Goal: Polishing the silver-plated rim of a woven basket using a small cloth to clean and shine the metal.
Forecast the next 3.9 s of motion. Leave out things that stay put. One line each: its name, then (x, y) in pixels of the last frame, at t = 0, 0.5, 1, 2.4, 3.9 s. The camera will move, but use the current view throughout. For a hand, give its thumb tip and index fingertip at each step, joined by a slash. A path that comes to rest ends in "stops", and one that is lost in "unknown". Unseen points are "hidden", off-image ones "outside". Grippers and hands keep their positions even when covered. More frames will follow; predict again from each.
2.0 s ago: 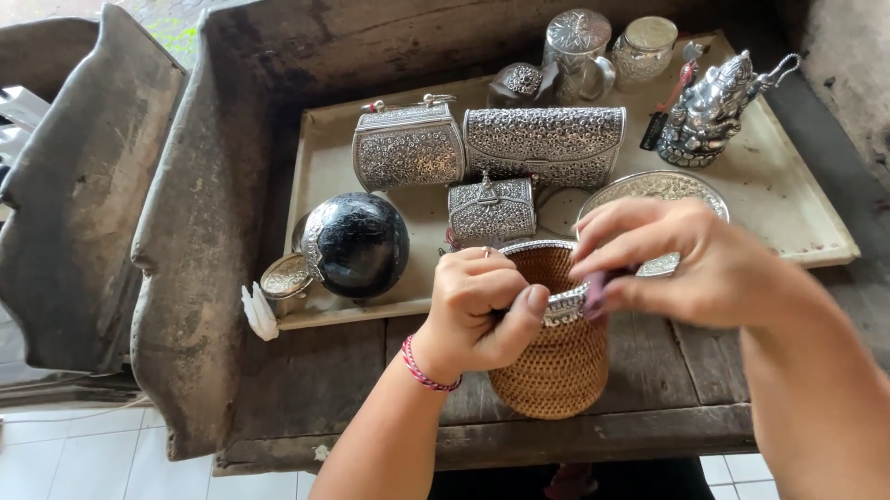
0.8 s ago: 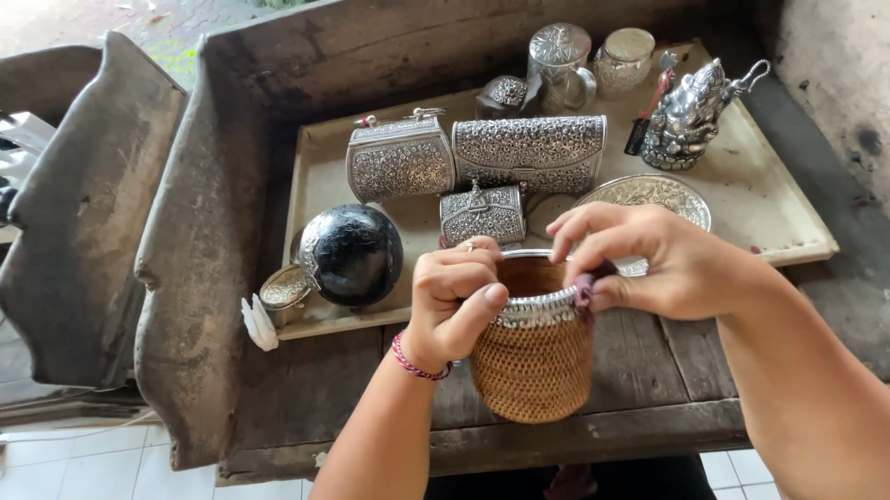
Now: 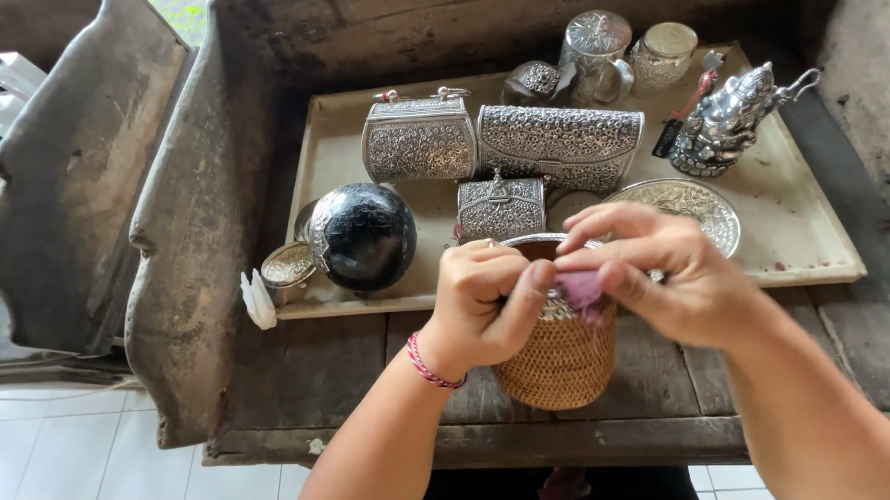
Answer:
small purple polishing cloth: (583, 292) (595, 287) (610, 288) (624, 287) (578, 317)
left hand: (546, 267)/(504, 312) (542, 260)/(512, 306) (549, 270)/(512, 315) (559, 284)/(512, 324) (556, 284)/(516, 321)
right hand: (604, 278)/(563, 272) (591, 302)/(575, 261) (599, 308)/(587, 273) (617, 312)/(599, 276) (560, 332)/(567, 307)

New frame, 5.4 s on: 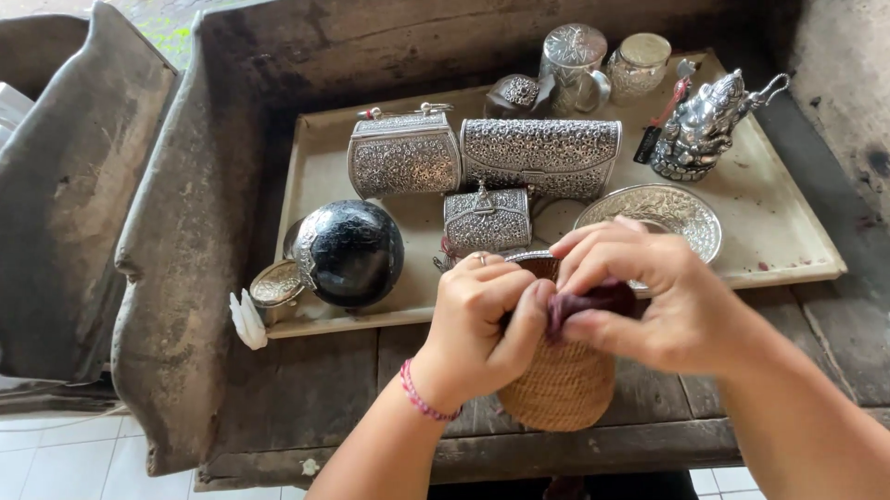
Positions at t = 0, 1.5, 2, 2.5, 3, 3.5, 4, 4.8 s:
woven basket with silver rim: (555, 346) (540, 351) (538, 350) (530, 348) (553, 356) stops
small purple polishing cloth: (581, 303) (605, 311) (614, 299) (602, 306) (582, 319) (584, 316) (587, 296) (575, 314)
left hand: (543, 284)/(520, 329) (533, 292)/(489, 331) (528, 290)/(485, 330) (505, 284)/(471, 320) (552, 300)/(515, 339) (545, 298)/(503, 335) (539, 297)/(492, 331) (544, 304)/(498, 334)
right hand: (562, 330)/(572, 311) (596, 336)/(578, 306) (604, 313)/(587, 296) (596, 307)/(573, 305) (546, 357)/(563, 327) (564, 350)/(556, 327) (587, 311)/(586, 281) (572, 333)/(556, 291)

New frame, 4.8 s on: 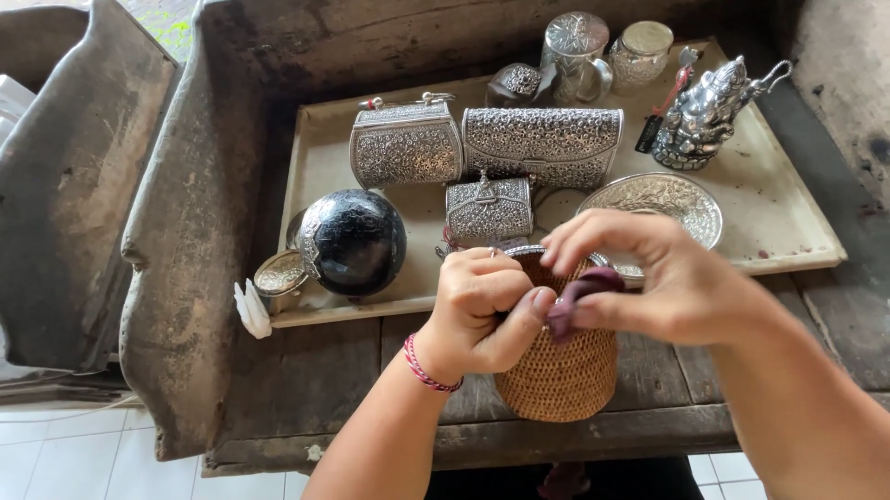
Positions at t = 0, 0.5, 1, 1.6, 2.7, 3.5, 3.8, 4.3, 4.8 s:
woven basket with silver rim: (553, 337) (549, 333) (553, 336) (546, 336) (538, 330) (534, 327) (539, 324) (541, 328) (534, 325)
small purple polishing cloth: (577, 300) (573, 301) (607, 297) (598, 302) (578, 310) (627, 271) (571, 305) (615, 293) (600, 293)
left hand: (547, 290)/(500, 320) (534, 275)/(489, 311) (541, 286)/(489, 320) (537, 287)/(483, 316) (541, 274)/(490, 315) (513, 267)/(470, 306) (516, 261)/(478, 305) (521, 270)/(483, 312) (508, 263)/(469, 301)
right hand: (574, 320)/(558, 278) (585, 322)/(568, 279) (616, 314)/(600, 289) (607, 328)/(585, 294) (584, 324)/(574, 304) (644, 271)/(619, 244) (579, 313)/(557, 280) (612, 299)/(580, 279) (598, 302)/(568, 273)

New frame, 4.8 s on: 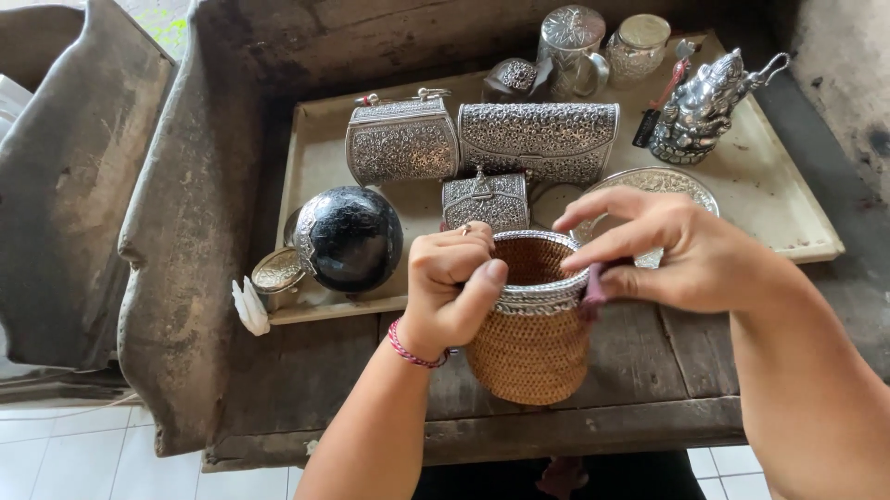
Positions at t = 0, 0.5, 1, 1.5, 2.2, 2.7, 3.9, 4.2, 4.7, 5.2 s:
woven basket with silver rim: (528, 319) (556, 324) (554, 323) (549, 318) (545, 314) (548, 319) (531, 322) stops
small purple polishing cloth: (595, 287) (592, 285) (612, 281) (617, 259) (564, 275) (590, 268) (564, 310) (585, 295) (596, 290) (600, 290)
left hand: (502, 257)/(464, 296) (540, 271)/(506, 307) (534, 273)/(496, 311) (524, 275)/(488, 310) (517, 261)/(475, 298) (530, 285)/(483, 317) (533, 275)/(494, 312) (525, 271)/(479, 308) (526, 279)/(473, 308) (523, 278)/(470, 308)
right hand: (594, 296)/(564, 267) (585, 297)/(577, 291) (607, 290)/(576, 270) (603, 279)/(597, 259) (571, 298)/(556, 256) (601, 285)/(586, 267) (553, 329)/(561, 305) (589, 307)/(570, 285) (598, 305)/(584, 280) (604, 300)/(582, 286)

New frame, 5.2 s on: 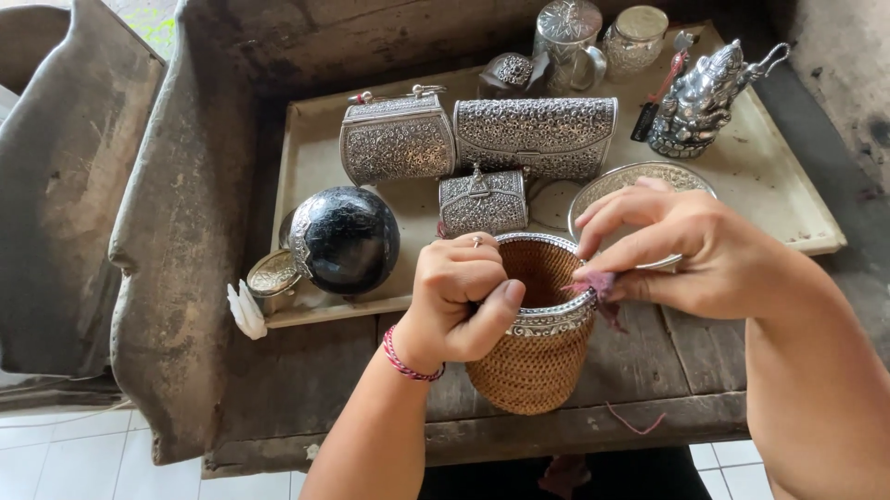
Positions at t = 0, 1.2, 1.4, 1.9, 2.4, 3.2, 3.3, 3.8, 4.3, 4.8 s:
woven basket with silver rim: (528, 325) (551, 311) (547, 309) (544, 312) (541, 314) (526, 312) stops
small purple polishing cloth: (599, 289) (565, 322) (599, 286) (599, 311) (605, 311) (581, 311) (597, 293) (543, 298) (561, 281) (556, 303)
left hand: (521, 278)/(468, 310) (544, 280)/(495, 315) (536, 277)/(483, 311) (532, 284)/(476, 317) (528, 288)/(471, 313) (543, 282)/(490, 320) (531, 276)/(477, 312) (516, 258)/(480, 302) (510, 256)/(463, 301) (521, 266)/(474, 306)
right hand: (604, 299)/(581, 285) (555, 345)/(563, 317) (603, 306)/(576, 275) (603, 318)/(574, 307) (606, 318)/(579, 309) (584, 319)/(577, 311) (601, 294)/(574, 292) (554, 304)/(550, 282) (590, 314)/(583, 297) (558, 315)/(555, 289)

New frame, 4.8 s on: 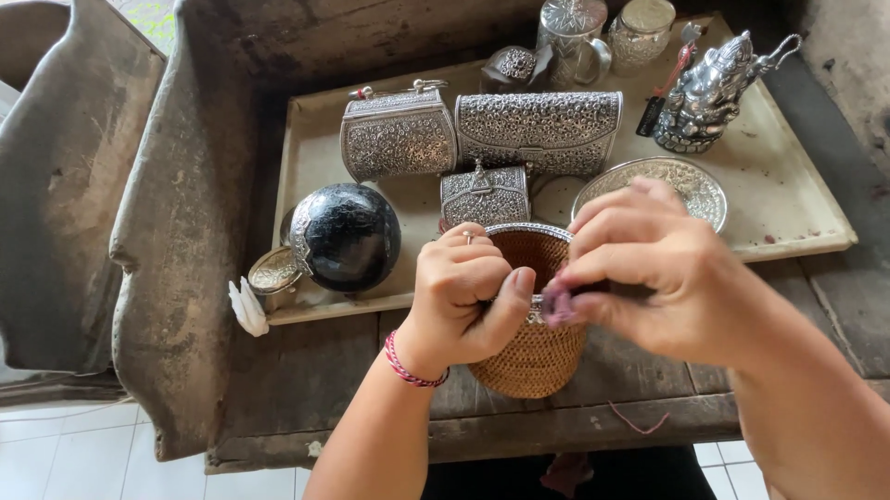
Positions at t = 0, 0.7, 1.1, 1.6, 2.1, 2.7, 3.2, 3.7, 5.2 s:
woven basket with silver rim: (526, 311) (519, 310) (565, 312) (543, 315) (544, 315) (544, 317) (546, 316) (555, 313) (548, 314)
small purple polishing cloth: (560, 303) (575, 273) (587, 289) (602, 278) (606, 279) (603, 281) (606, 271) (581, 296) (594, 271)
left hand: (525, 266)/(477, 307) (491, 251)/(448, 293) (556, 281)/(532, 310) (514, 253)/(473, 300) (515, 255)/(475, 302) (511, 253)/(470, 297) (514, 256)/(470, 297) (530, 257)/(492, 304) (516, 254)/(477, 300)
right hand: (562, 316)/(560, 289) (577, 285)/(570, 278) (597, 311)/(586, 293) (598, 291)/(582, 280) (612, 287)/(585, 273) (597, 296)/(574, 276) (603, 285)/(574, 269) (589, 325)/(580, 296) (597, 293)/(575, 274)

